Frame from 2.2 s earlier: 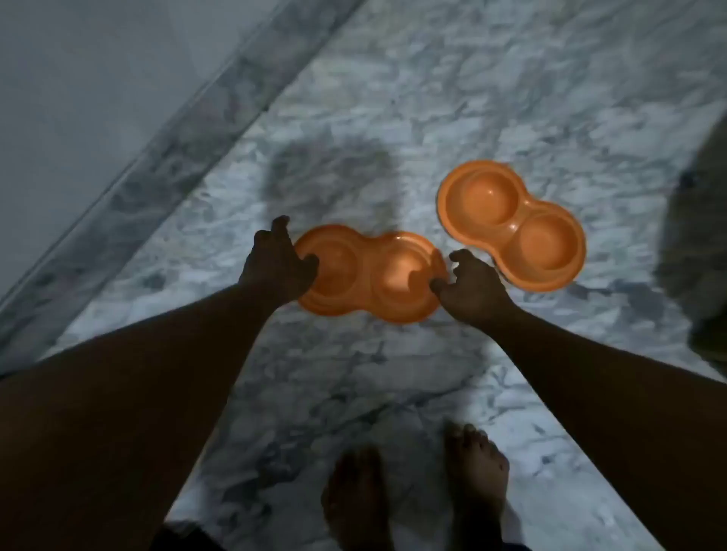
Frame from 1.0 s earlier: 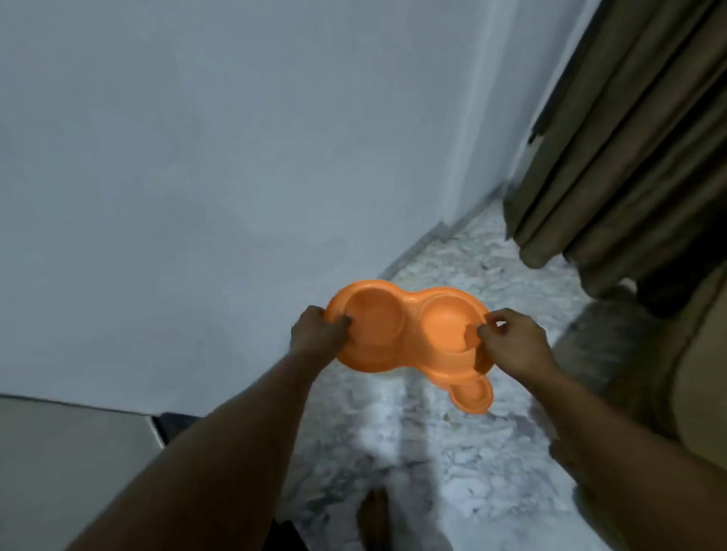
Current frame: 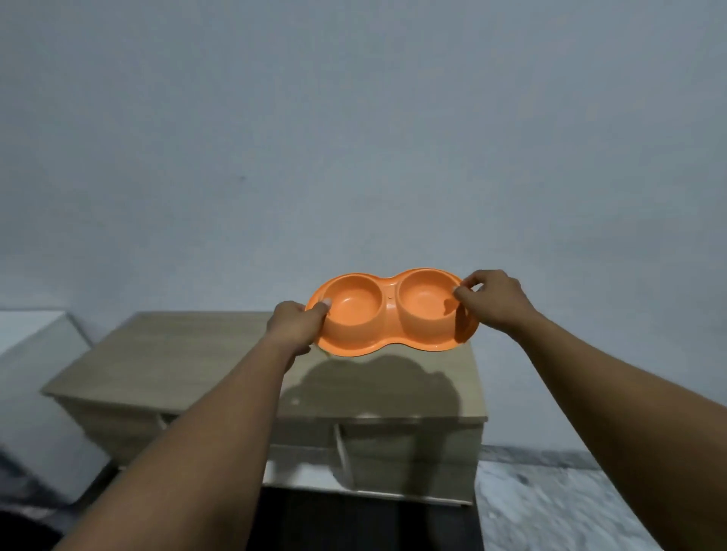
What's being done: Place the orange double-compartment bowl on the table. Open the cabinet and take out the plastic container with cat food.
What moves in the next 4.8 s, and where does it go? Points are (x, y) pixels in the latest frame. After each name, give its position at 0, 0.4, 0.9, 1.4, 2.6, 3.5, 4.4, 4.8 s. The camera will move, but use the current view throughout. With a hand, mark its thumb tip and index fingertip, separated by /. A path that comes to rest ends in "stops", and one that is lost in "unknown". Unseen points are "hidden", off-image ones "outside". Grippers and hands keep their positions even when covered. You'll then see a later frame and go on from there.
orange double-compartment pet bowl: (392, 312) (245, 348) (252, 373) (257, 369) (251, 361) stops
wooden cabinet door: (409, 458) (409, 458) hidden hidden (429, 449) (420, 449) (420, 469) (450, 493)
left hand: (326, 299)/(315, 320) (177, 339)/(165, 359) (203, 366)/(197, 375) (211, 364)/(201, 363) (338, 467)/(344, 427) (341, 476)/(349, 437) (340, 478)/(340, 468) outside/(399, 538)
right hand: (455, 287)/(459, 288) (291, 323)/(300, 328) (288, 357)/(296, 356) (287, 359)/(302, 358) (380, 467)/(388, 427) (379, 474)/(390, 440) (389, 453)/(402, 449) (416, 493)/(432, 487)

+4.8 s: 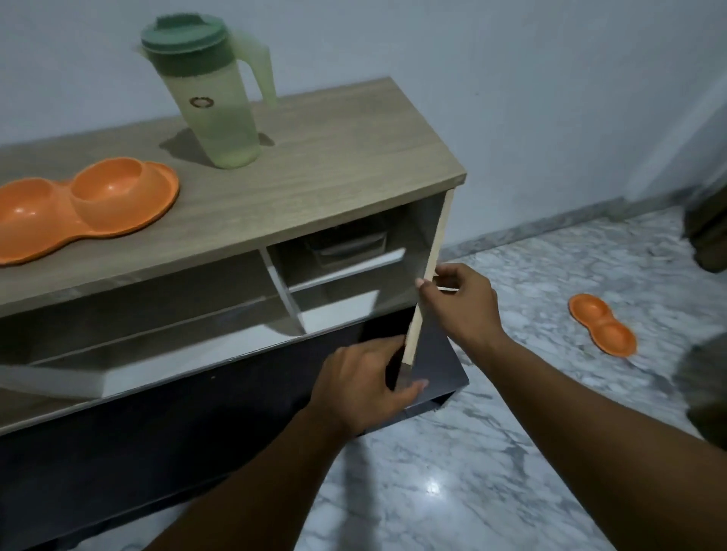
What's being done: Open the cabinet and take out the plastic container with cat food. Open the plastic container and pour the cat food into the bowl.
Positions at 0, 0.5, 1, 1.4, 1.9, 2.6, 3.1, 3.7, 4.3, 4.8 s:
wooden cabinet door: (427, 284) (497, 298) (520, 271) (509, 253) (516, 249) (516, 249) (516, 249) (516, 249) hidden hidden
clear plastic cat food container: (346, 247) (346, 247) (346, 247) (346, 247) (346, 247) (354, 255) (354, 261) (284, 332) outside outside
clear blue-rimmed container lid: (344, 235) (344, 235) (344, 235) (344, 235) (344, 235) (354, 246) (354, 251) (280, 304) outside outside
left hand: (425, 379)/(416, 331) (519, 325)/(544, 242) (538, 281)/(576, 204) (553, 260)/(576, 183) (479, 292)/(496, 231) (336, 253)/(323, 267) (340, 265)/(321, 278) (273, 364)/(220, 332) outside outside
right hand: (421, 276)/(433, 267) (579, 292)/(569, 297) (588, 298)/(633, 235) (593, 262)/(632, 196) (540, 292)/(572, 243) (364, 235)/(376, 232) (369, 248)/(382, 244) (317, 312)/(336, 278) outside outside

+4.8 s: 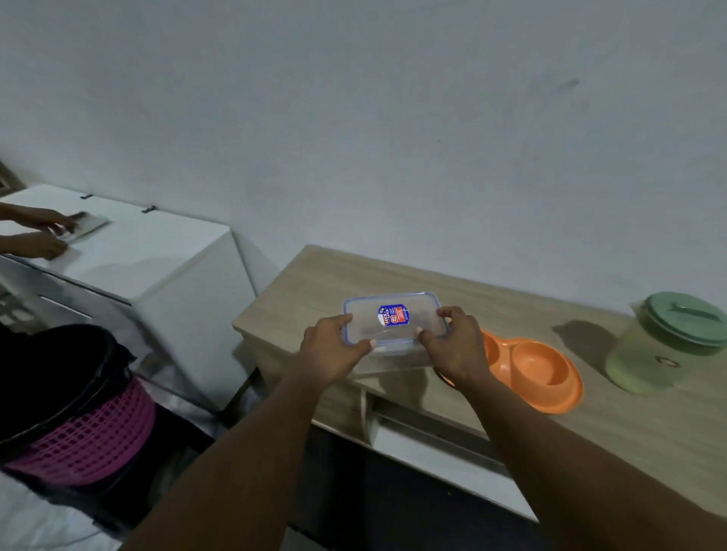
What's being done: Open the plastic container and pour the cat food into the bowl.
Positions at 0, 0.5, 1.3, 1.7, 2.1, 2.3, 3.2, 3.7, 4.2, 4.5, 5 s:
clear plastic cat food container: (394, 337) (380, 304) (366, 299) (361, 293) (369, 301) (367, 300) (349, 284) stops
clear blue-rimmed container lid: (393, 318) (380, 302) (381, 306) (377, 305) (388, 315) (385, 314) (389, 280) (339, 248) (323, 308) (328, 318) (324, 318)
left hand: (376, 342)/(348, 314) (365, 321)/(345, 303) (346, 310)/(342, 315) (362, 299)/(360, 302) (371, 310)/(366, 325) (370, 312)/(369, 320) (358, 273)/(354, 271) (307, 237)/(309, 245) (288, 295)/(295, 297) (303, 304)/(301, 299) (362, 291)/(357, 299)
right hand: (419, 329)/(437, 311) (399, 317)/(414, 301) (405, 300)/(416, 314) (399, 294)/(414, 301) (403, 288)/(416, 300) (404, 295)/(410, 315) (425, 271)/(418, 273) (368, 247)/(370, 262) (345, 309)/(355, 291) (349, 318)/(357, 310) (406, 297)/(418, 295)

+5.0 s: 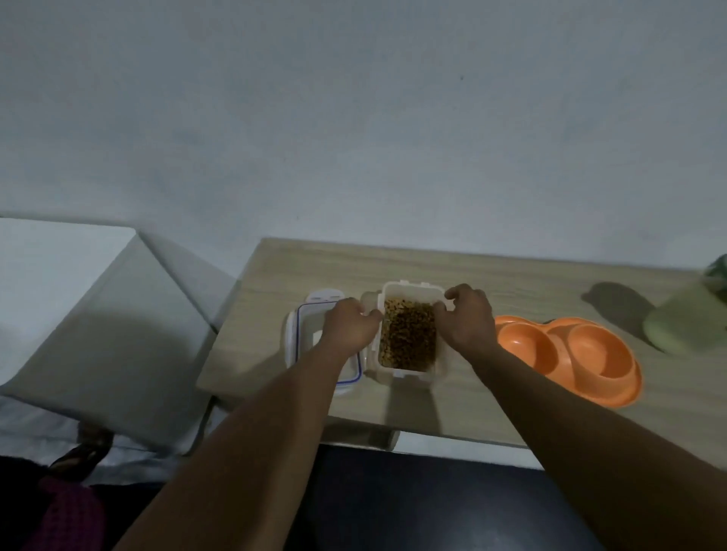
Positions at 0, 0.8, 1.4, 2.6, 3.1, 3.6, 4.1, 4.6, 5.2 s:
clear plastic cat food container: (409, 332) (507, 285) (640, 324) (621, 326) (614, 327) (613, 327) (616, 328) (623, 326) (551, 315)
left hand: (380, 307)/(370, 315) (456, 287)/(457, 296) (485, 361)/(478, 367) (478, 359)/(472, 358) (478, 359)/(474, 359) (476, 359)/(472, 358) (476, 358)/(469, 357) (476, 360)/(471, 359) (464, 301)/(469, 324)
right hand: (437, 303)/(447, 295) (524, 274)/(516, 283) (691, 301)/(680, 309) (628, 292)/(652, 283) (623, 294)/(644, 285) (624, 297)/(650, 284) (627, 298)/(652, 284) (655, 290)/(673, 289) (606, 313)/(579, 325)

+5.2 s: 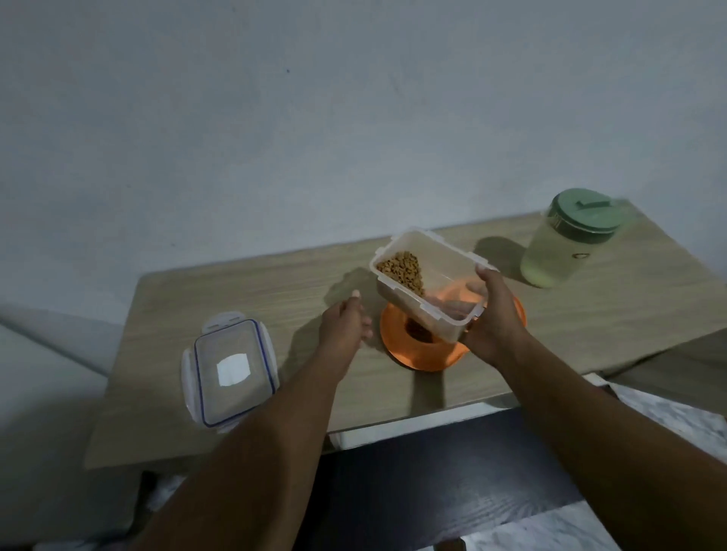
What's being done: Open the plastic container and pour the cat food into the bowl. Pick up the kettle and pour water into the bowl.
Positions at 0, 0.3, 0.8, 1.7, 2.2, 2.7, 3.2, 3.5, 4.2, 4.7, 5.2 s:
clear plastic cat food container: (429, 284) (361, 288) (310, 308) (316, 327) stops
green lidded water pitcher: (571, 237) (571, 237) (571, 237) (571, 237) (571, 237) (571, 237) (570, 234) (565, 232) (540, 239) (539, 235) (544, 225)
left hand: (355, 290)/(367, 310) (334, 295)/(330, 294) (287, 313)/(283, 312) (283, 327)/(286, 320) (339, 302)/(327, 276) (470, 337)/(446, 299) (474, 334)/(454, 301) stops
right hand: (473, 270)/(460, 285) (392, 282)/(382, 289) (339, 316)/(348, 321) (347, 332)/(355, 335) (402, 295)/(410, 311) (572, 263)/(563, 277) (622, 199)/(588, 217) (601, 196)/(574, 204) (546, 213)/(539, 228) (536, 214)/(537, 221) (540, 204)/(541, 209)

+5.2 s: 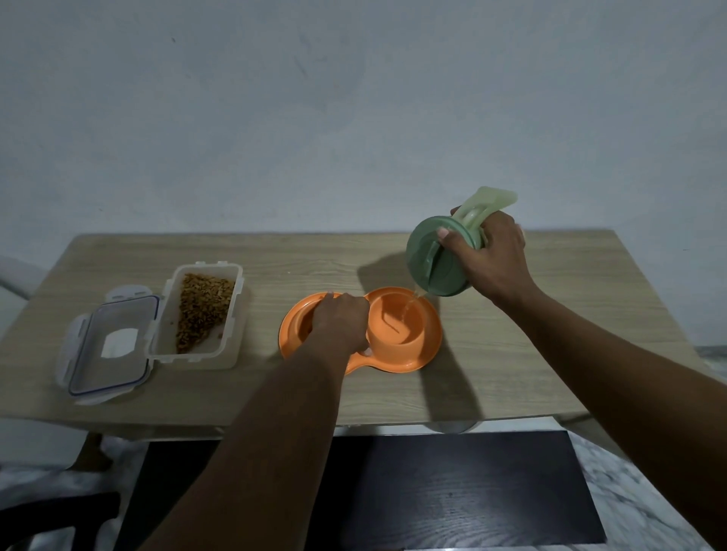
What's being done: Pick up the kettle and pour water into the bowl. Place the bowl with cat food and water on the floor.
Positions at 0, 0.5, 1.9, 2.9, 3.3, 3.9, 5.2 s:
orange double-compartment pet bowl: (361, 331) (361, 331) (361, 331) (361, 334) (370, 334) (474, 377) outside
green lidded water pitcher: (452, 248) (457, 227) (477, 257) (481, 254) (481, 254) (481, 254) hidden
left hand: (369, 350)/(363, 312) (370, 352)/(362, 311) (369, 353)/(363, 311) (287, 343)/(275, 342) (288, 347)/(275, 338) (355, 355)/(346, 336) outside
right hand: (440, 224)/(456, 229) (446, 202)/(460, 207) (513, 214)/(491, 221) (437, 316)/(444, 328) (457, 321)/(463, 333) (620, 421)/(624, 446) unknown

